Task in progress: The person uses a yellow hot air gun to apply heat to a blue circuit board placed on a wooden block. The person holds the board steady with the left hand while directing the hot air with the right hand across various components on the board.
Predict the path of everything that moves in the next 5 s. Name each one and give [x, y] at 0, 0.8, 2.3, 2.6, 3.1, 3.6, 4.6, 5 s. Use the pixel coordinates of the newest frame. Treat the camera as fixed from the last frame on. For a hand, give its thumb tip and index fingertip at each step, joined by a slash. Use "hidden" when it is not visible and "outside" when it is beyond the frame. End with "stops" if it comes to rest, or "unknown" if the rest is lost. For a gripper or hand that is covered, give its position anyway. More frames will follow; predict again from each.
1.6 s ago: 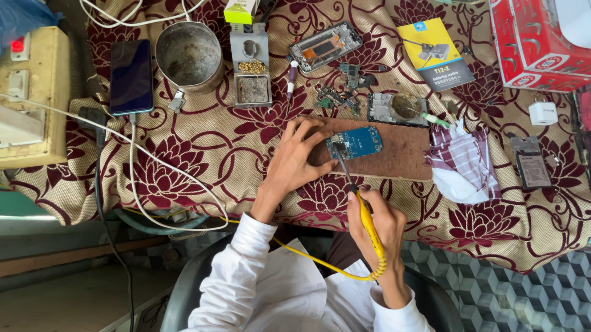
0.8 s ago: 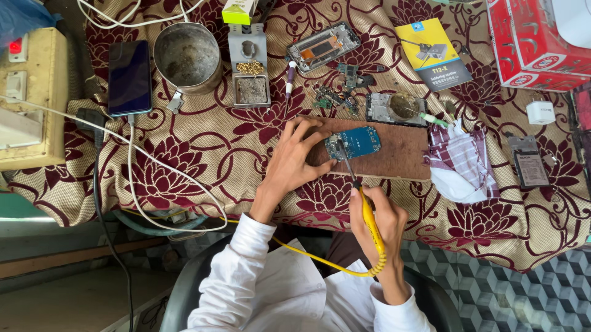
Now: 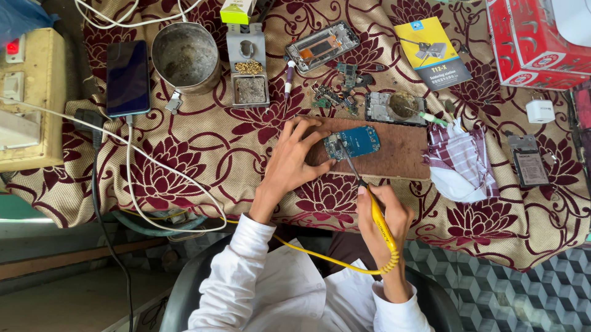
yellow soldering iron: [376, 209] [385, 211] [389, 198] [385, 202] [380, 204] [360, 205] [393, 177] [398, 154]
right hand: [362, 188]/[366, 194] [369, 190]/[370, 192] [371, 178]/[371, 187] [367, 181]/[369, 190] [364, 184]/[367, 194] [349, 187]/[354, 198] [372, 159]/[377, 175] [374, 141]/[381, 157]

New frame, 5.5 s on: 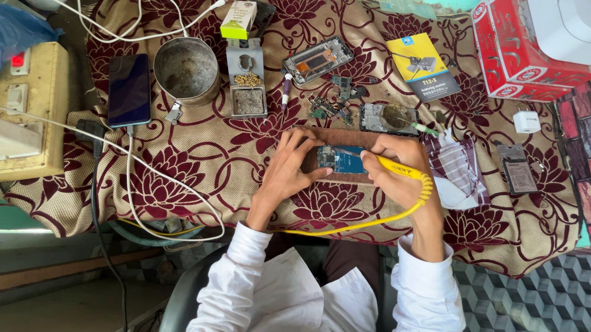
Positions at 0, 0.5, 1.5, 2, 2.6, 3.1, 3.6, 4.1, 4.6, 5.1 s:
yellow soldering iron: [387, 163] [402, 158] [390, 172] [392, 182] [388, 201] [400, 203] [398, 209] [384, 224] [368, 221] [377, 214]
right hand: [364, 155]/[374, 165] [380, 148]/[385, 164] [367, 165]/[373, 172] [369, 173]/[375, 182] [366, 185]/[370, 194] [382, 187]/[381, 192] [379, 196]/[379, 198] [367, 206]/[370, 209] [355, 203]/[362, 206] [361, 195]/[367, 204]

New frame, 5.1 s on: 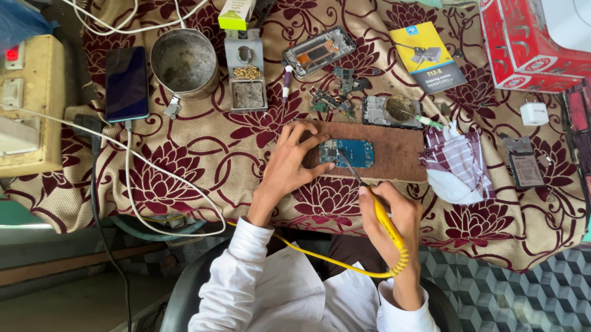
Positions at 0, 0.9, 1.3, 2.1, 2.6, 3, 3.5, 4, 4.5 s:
yellow soldering iron: [380, 209] [399, 213] [401, 212] [398, 208] [403, 211] [398, 209] [395, 216] [408, 188] [403, 174]
right hand: [363, 190]/[370, 199] [379, 193]/[379, 205] [382, 194]/[382, 205] [379, 193]/[380, 201] [386, 191]/[385, 205] [382, 191]/[382, 204] [379, 199]/[377, 207] [381, 174]/[387, 190] [379, 165]/[384, 176]

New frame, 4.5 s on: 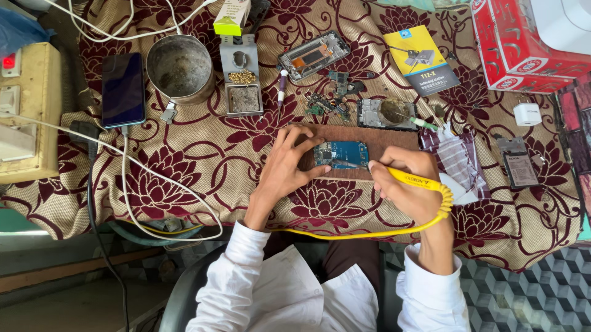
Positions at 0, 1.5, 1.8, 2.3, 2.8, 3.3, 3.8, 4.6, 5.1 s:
right hand: [373, 167]/[379, 177] [382, 160]/[388, 175] [382, 161]/[387, 175] [380, 164]/[388, 176] [378, 169]/[387, 179] [380, 166]/[388, 178] [382, 165]/[389, 177] [382, 172]/[390, 182] [381, 162]/[390, 177]

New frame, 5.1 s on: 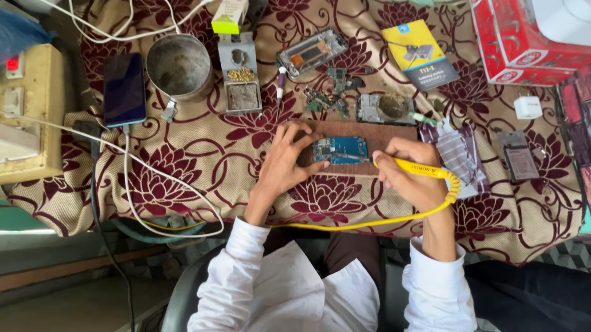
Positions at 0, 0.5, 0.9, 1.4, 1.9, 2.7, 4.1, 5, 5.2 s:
yellow soldering iron: [402, 164] [400, 163] [406, 156] [401, 159] [406, 156] [408, 152] [404, 178] [403, 174] [398, 174]
right hand: [377, 157]/[386, 172] [376, 157]/[383, 169] [383, 146]/[388, 165] [377, 156]/[381, 162] [381, 146]/[384, 159] [384, 142]/[386, 157] [385, 174]/[385, 171] [383, 168]/[382, 171] [377, 171]/[381, 167]

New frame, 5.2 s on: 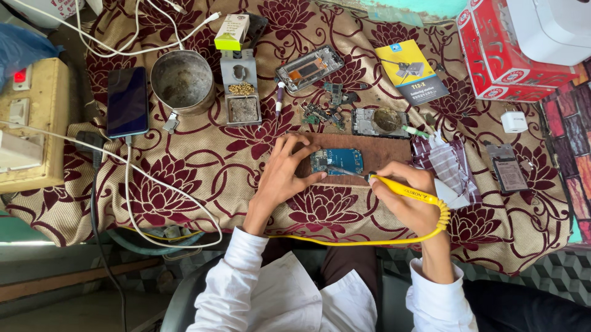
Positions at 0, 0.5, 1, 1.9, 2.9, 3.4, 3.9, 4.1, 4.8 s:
yellow soldering iron: [393, 186] [401, 173] [397, 182] [389, 186] [387, 199] [395, 186] [391, 191] [398, 186] [391, 200]
right hand: [374, 183]/[377, 179] [379, 167]/[381, 177] [377, 183]/[378, 180] [368, 182]/[372, 181] [367, 195]/[371, 189] [374, 180]/[376, 184] [370, 186]/[375, 187] [375, 179]/[377, 186] [371, 191]/[374, 193]

